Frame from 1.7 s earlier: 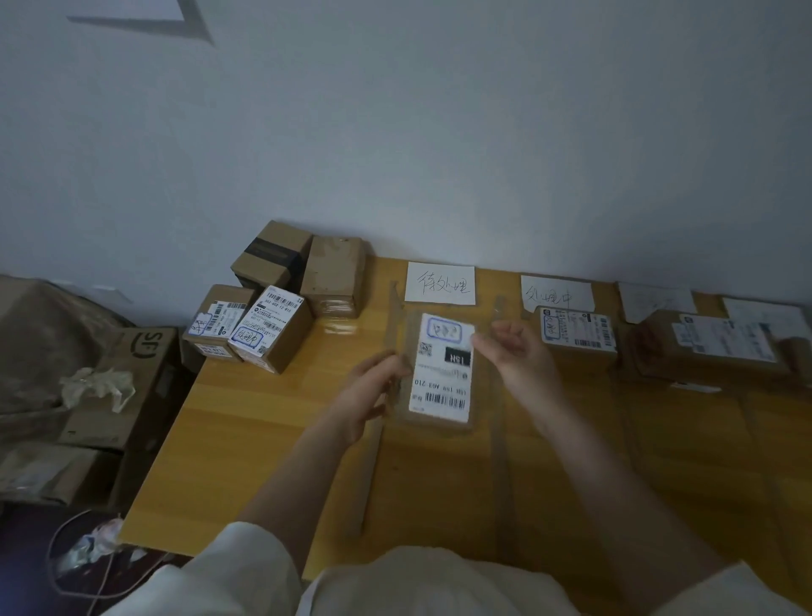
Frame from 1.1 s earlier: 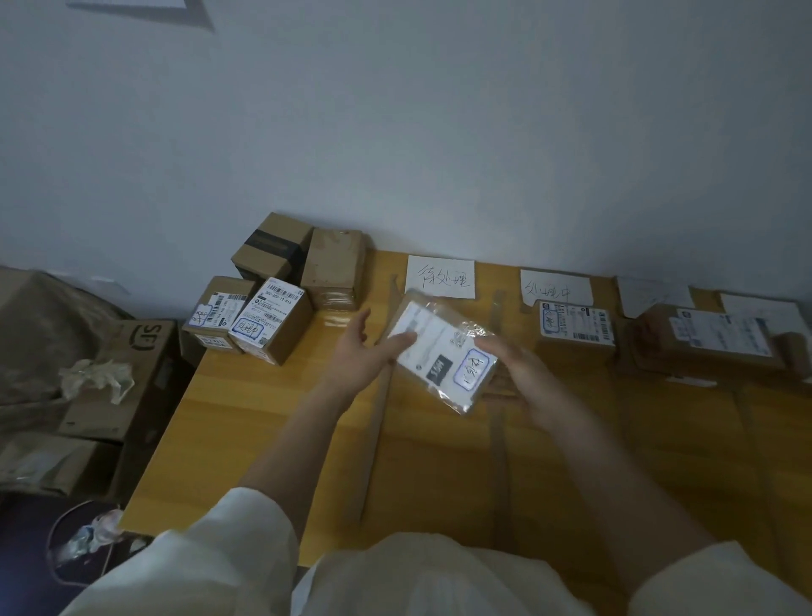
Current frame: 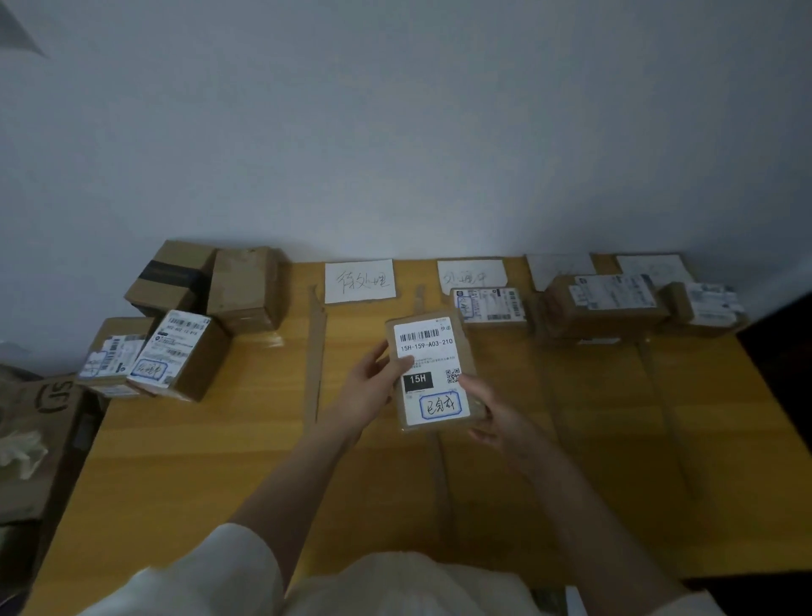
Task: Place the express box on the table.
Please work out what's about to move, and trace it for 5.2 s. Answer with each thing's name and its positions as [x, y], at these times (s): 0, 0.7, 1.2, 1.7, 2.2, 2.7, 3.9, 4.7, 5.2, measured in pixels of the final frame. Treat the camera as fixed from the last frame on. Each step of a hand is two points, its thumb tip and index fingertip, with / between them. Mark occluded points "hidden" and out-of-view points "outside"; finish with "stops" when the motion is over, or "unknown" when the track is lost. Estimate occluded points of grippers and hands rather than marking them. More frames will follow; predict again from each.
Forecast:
cardboard box with 15H label: [431, 372] [624, 387] [604, 372] [603, 371] [613, 372] stops
cardboard box covered by white label: [179, 356] [179, 356] [179, 356] [179, 356] [179, 356] [179, 356] [176, 354] [224, 383] [239, 359]
small labeled cardboard box: [117, 357] [117, 357] [117, 357] [117, 357] [117, 357] [117, 357] [131, 357] [181, 395] [180, 396]
left hand: [412, 359]/[386, 340] [500, 415]/[480, 403] [498, 427]/[476, 417] [485, 421]/[464, 414] [431, 405]/[421, 403] [258, 432]/[258, 423] [102, 368]/[86, 362] [130, 415]/[122, 396] [157, 360]/[156, 350]
right hand: [458, 380]/[451, 386] [635, 393]/[613, 407] [613, 374]/[597, 395] [612, 380]/[601, 396] [501, 390]/[500, 402] [319, 404]/[323, 411] [151, 357]/[207, 347] [203, 388]/[246, 369] [229, 351]/[240, 349]

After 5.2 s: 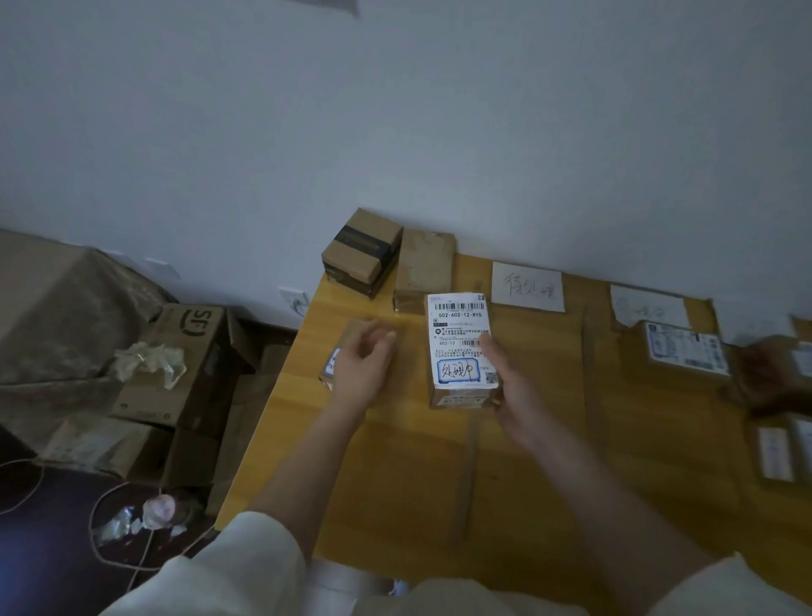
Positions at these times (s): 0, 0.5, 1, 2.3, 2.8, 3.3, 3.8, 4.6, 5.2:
cardboard box covered by white label: [462, 348] [485, 348] [508, 368] [692, 413] [694, 421] [687, 420] stops
small labeled cardboard box: [343, 359] [343, 359] [343, 359] [343, 359] [343, 359] [343, 359] [343, 359] [362, 359] [409, 349]
left hand: [394, 331]/[382, 318] [467, 351]/[459, 347] [494, 361]/[492, 361] [575, 446]/[541, 430] [570, 445]/[540, 429] [537, 421]/[521, 414] [391, 432]/[388, 424] [352, 394]/[319, 378] [374, 379]/[368, 355]
right hand: [475, 342]/[461, 338] [502, 347]/[488, 335] [521, 366]/[504, 369] [692, 408]/[679, 417] [693, 418]/[686, 421] [611, 421]/[602, 427] [441, 379]/[440, 379] [384, 341]/[394, 327] [424, 340]/[453, 343]

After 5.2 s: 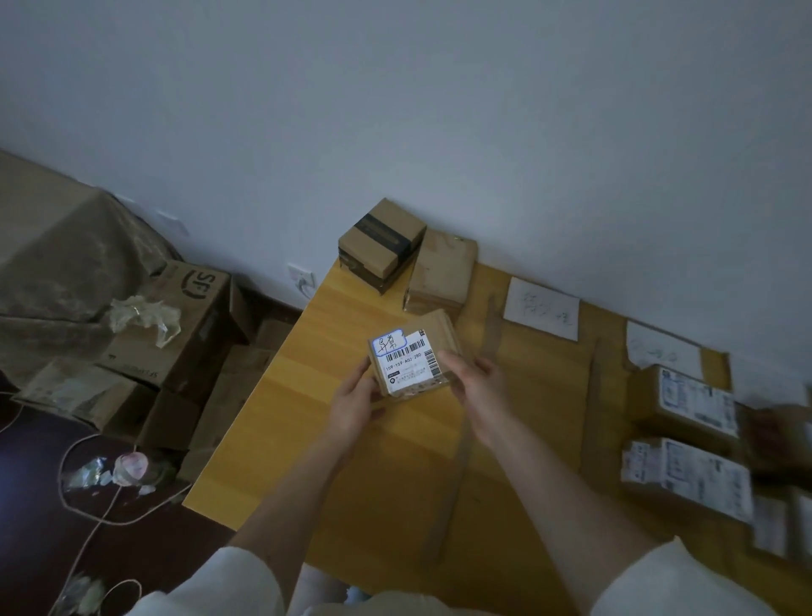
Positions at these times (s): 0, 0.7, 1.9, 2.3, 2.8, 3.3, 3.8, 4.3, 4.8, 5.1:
small labeled cardboard box: [415, 354] [572, 421] outside outside outside outside outside outside hidden hidden
left hand: [374, 381]/[371, 354] [482, 411]/[482, 401] outside outside outside outside outside [698, 494]/[698, 474] [486, 417]/[473, 392] [407, 391]/[397, 365]
right hand: [434, 351]/[460, 356] [594, 441]/[590, 438] outside outside outside outside outside [751, 469]/[736, 472] [534, 399]/[534, 399] [462, 342]/[481, 332]

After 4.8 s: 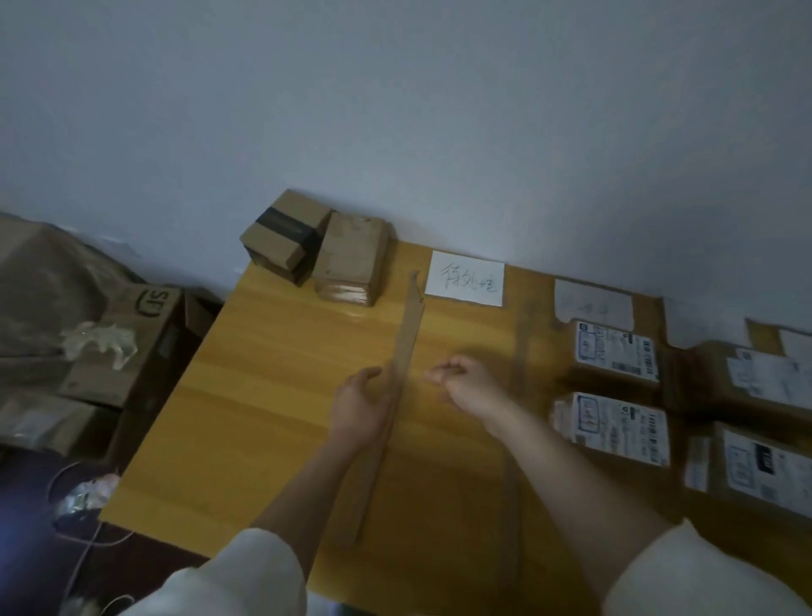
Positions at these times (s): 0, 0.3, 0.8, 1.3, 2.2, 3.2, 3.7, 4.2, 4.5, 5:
brown taped box with 15H label: [351, 258] [351, 258] [353, 253] [359, 252] [393, 317] [433, 343] [428, 343] [429, 365] [445, 382] [475, 332]
left hand: [389, 394]/[380, 371] [314, 379]/[306, 354] [297, 395]/[292, 359] [297, 397]/[290, 359] [307, 345]/[318, 345] [396, 365]/[386, 345] [405, 366]/[390, 377] [415, 384]/[400, 393] [399, 377]/[396, 396] [354, 385]/[345, 368]
right hand: [423, 368]/[431, 369] [354, 322]/[382, 309] [296, 271]/[355, 242] [307, 271]/[367, 248] [447, 321]/[392, 339] [523, 290]/[468, 330] [483, 317]/[456, 330] [451, 373]/[448, 376] [458, 393]/[459, 411] [456, 325]/[469, 349]

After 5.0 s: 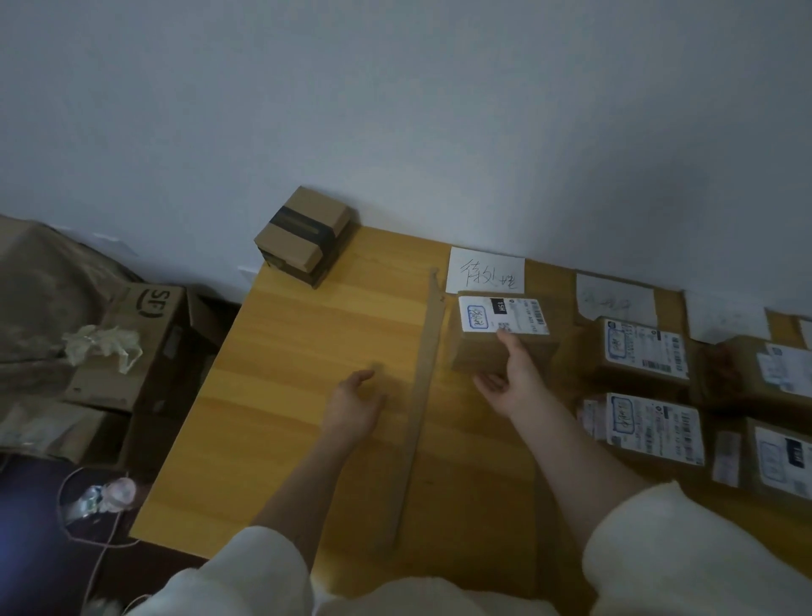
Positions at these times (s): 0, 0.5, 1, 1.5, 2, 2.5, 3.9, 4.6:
cardboard box with black tape: [304, 235] [304, 235] [304, 235] [304, 235] [315, 260] [331, 273] [443, 349] [458, 407]
left hand: [384, 392]/[372, 373] [368, 395]/[356, 365] [346, 379]/[332, 350] [287, 387]/[262, 343] [286, 389]/[260, 341] [285, 392]/[262, 346] [398, 346]/[421, 356] [445, 393]/[434, 385]
right hand: [490, 330]/[499, 351] [487, 334]/[490, 345] [396, 333]/[393, 345] [268, 275]/[278, 241] [271, 280]/[320, 245] [289, 313]/[334, 256] [519, 366]/[451, 370] [494, 436]/[476, 442]

